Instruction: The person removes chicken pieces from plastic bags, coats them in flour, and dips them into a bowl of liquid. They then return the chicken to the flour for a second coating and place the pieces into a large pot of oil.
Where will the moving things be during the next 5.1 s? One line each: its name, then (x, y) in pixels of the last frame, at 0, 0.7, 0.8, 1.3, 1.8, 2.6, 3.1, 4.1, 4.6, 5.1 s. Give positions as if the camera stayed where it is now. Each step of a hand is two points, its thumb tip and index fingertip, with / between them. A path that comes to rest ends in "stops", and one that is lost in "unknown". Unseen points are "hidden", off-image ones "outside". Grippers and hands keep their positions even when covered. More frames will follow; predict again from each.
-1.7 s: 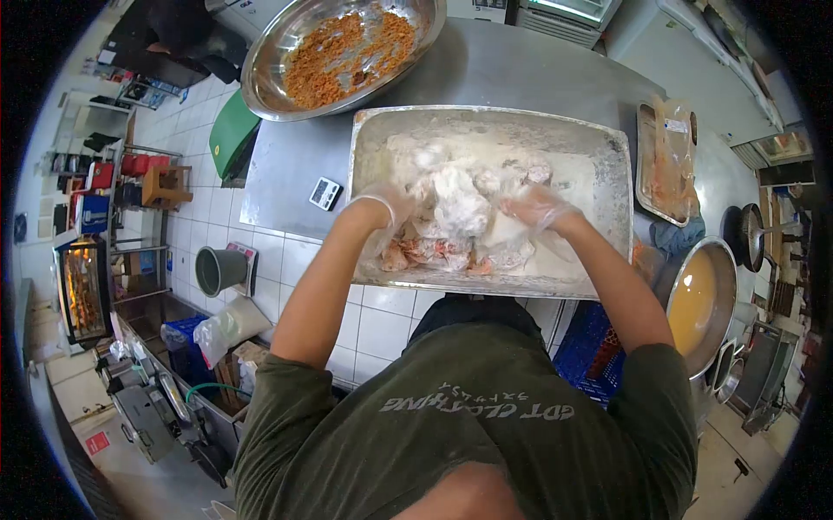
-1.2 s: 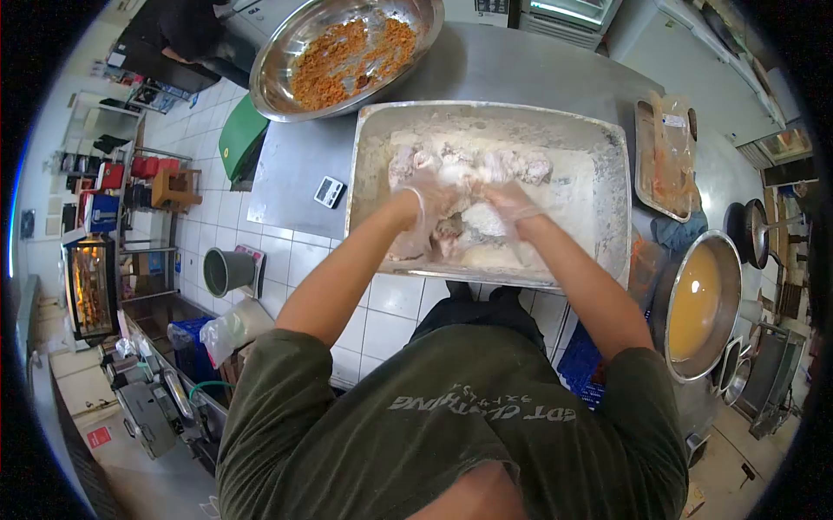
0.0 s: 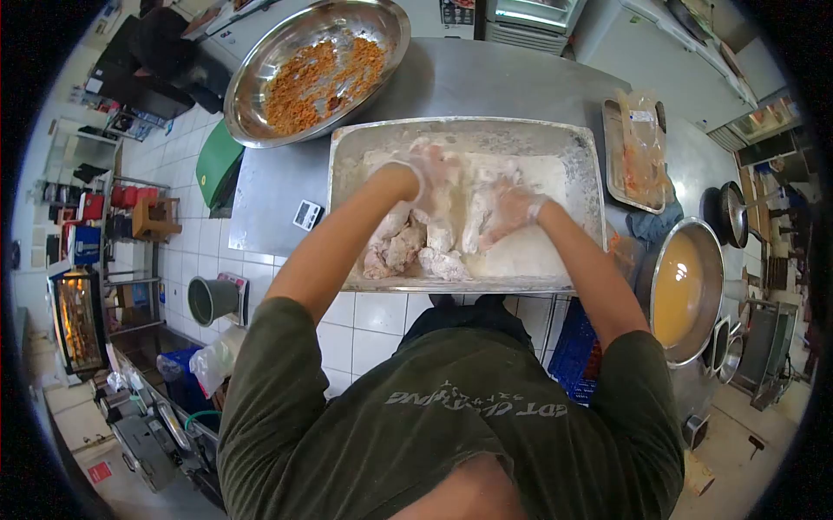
bunch of chicken pieces: (482, 212) (529, 194) (533, 191) (532, 206) (531, 220) (548, 238) (558, 233) (554, 240) (557, 224) (563, 225)
bunch of chicken pieces: (436, 169) (455, 181) (462, 177) (454, 186) (460, 191) (457, 184) (476, 221) (471, 185) (485, 175) (490, 179)
left hand: (432, 210)/(458, 162) (456, 206)/(467, 163) (454, 197)/(470, 160) (433, 204)/(460, 183) (431, 203)/(470, 207) (435, 207)/(461, 196) (465, 238)/(480, 228) (455, 197)/(479, 184) (480, 187)/(495, 177) (486, 177)/(510, 184)
right hand: (488, 243)/(487, 191) (530, 212)/(536, 197) (535, 205)/(542, 194) (530, 217)/(541, 209) (527, 228)/(555, 235) (545, 245)/(570, 245) (551, 237)/(576, 236) (549, 251)/(554, 236) (557, 227)/(567, 217) (559, 225)/(570, 220)

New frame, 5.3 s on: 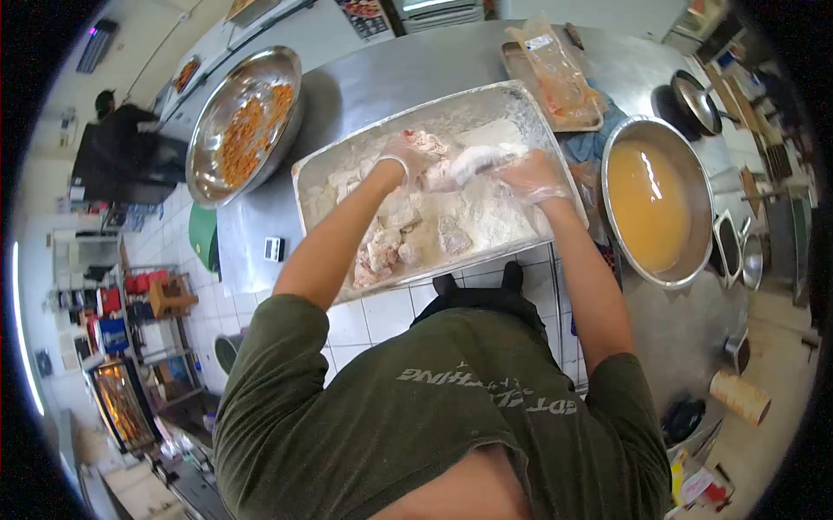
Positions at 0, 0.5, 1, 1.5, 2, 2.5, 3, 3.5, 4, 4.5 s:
bunch of chicken pieces: (479, 161) (591, 136) (660, 189) (671, 202) (665, 212) (672, 201) (673, 201) (683, 205) (536, 135) (463, 151)
bunch of chicken pieces: (427, 153) (391, 182) (641, 174) (635, 174) (631, 172) (643, 177) (652, 167) (573, 111) (496, 183) (496, 183)
left hand: (417, 173)/(439, 157) (398, 199)/(397, 161) (653, 172)/(653, 160) (644, 202)/(645, 170) (631, 209)/(658, 190) (656, 188)/(653, 179) (655, 179)/(654, 178) (576, 92)/(559, 78) (474, 124)/(475, 115) (386, 268)/(394, 210)
right hand: (492, 170)/(505, 167) (605, 138)/(591, 122) (659, 201)/(658, 190) (650, 239)/(653, 224) (648, 212)/(652, 212) (670, 197)/(663, 191) (670, 201)/(668, 201) (684, 194)/(677, 184) (546, 144)/(541, 113) (498, 145)/(493, 132)

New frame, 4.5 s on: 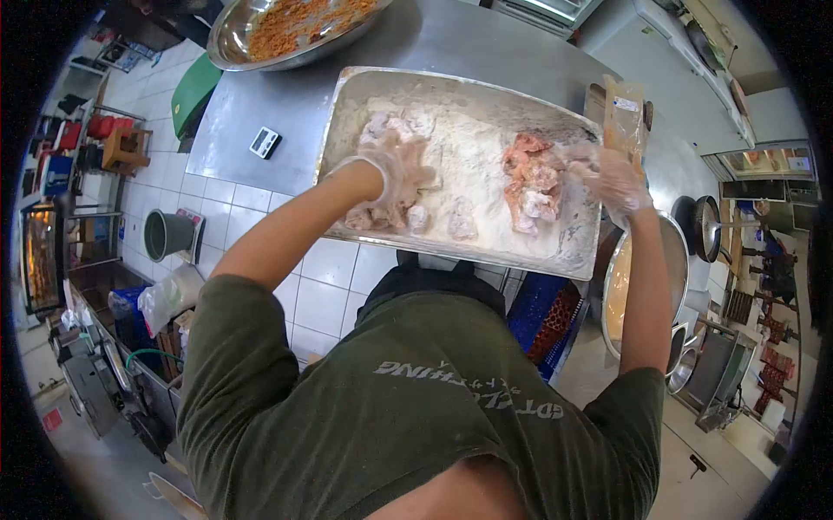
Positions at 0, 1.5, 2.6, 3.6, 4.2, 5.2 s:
bunch of chicken pieces: (394, 149) (383, 148) (417, 131) (401, 137) (388, 124) (666, 258)
bunch of chicken pieces: hidden (435, 192) (477, 159) (437, 198) (472, 171) (624, 280)
left hand: (399, 223)/(433, 170) (388, 178)/(398, 151) (435, 142)/(427, 126) (413, 153)/(398, 123) (398, 118)/(397, 114) (681, 285)/(680, 259)
right hand: (570, 174)/(567, 159) (454, 193)/(439, 178) (467, 166)/(486, 149) (443, 223)/(450, 185) (453, 172)/(460, 165) (628, 290)/(640, 281)

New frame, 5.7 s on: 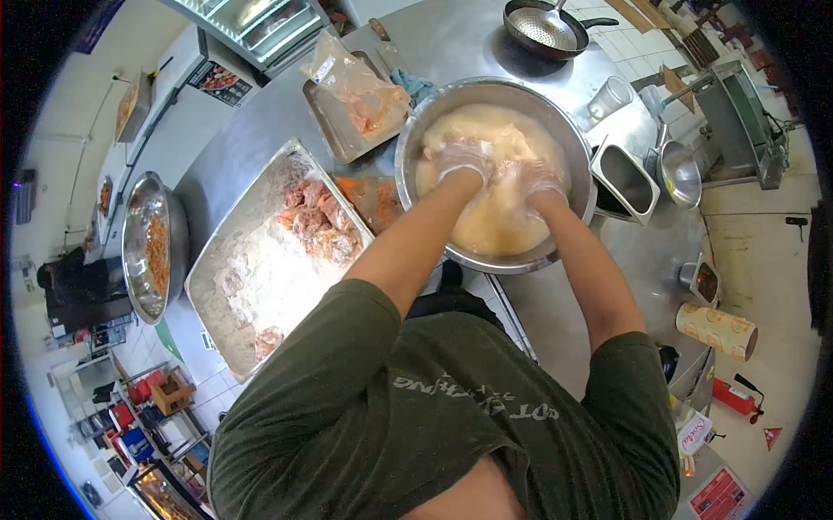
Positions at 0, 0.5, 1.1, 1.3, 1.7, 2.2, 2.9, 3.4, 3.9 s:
bunch of chicken pieces: (456, 153) (463, 159) (475, 125) (460, 97) (319, 121) (307, 229) (298, 244) stops
bunch of chicken pieces: (527, 178) (521, 186) (540, 141) (540, 120) (370, 130) (326, 231) stops
left hand: (485, 168)/(470, 151) (478, 178)/(477, 162) (488, 134)/(487, 135) (473, 145)/(475, 123) (293, 124)/(320, 118) (300, 257)/(301, 237) (256, 307)/(253, 298) (269, 344)/(261, 336) (263, 332)/(258, 322)
right hand: (515, 198)/(525, 171) (520, 174)/(513, 180) (540, 132)/(530, 134) (543, 125)/(539, 127) (365, 125)/(367, 140) (297, 213)/(296, 205) (367, 203)/(366, 193) (322, 222)/(320, 207) (472, 218)/(473, 181)

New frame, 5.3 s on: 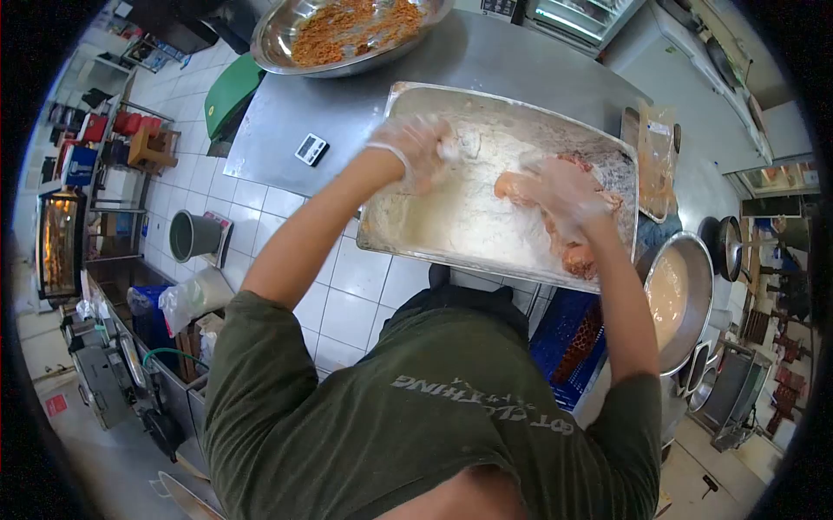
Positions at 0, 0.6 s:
single chicken piece: (440, 146) (427, 220)
left hand: (434, 166)/(437, 138) (426, 212)/(434, 176)
right hand: (526, 186)/(529, 170) (467, 149)/(485, 141)

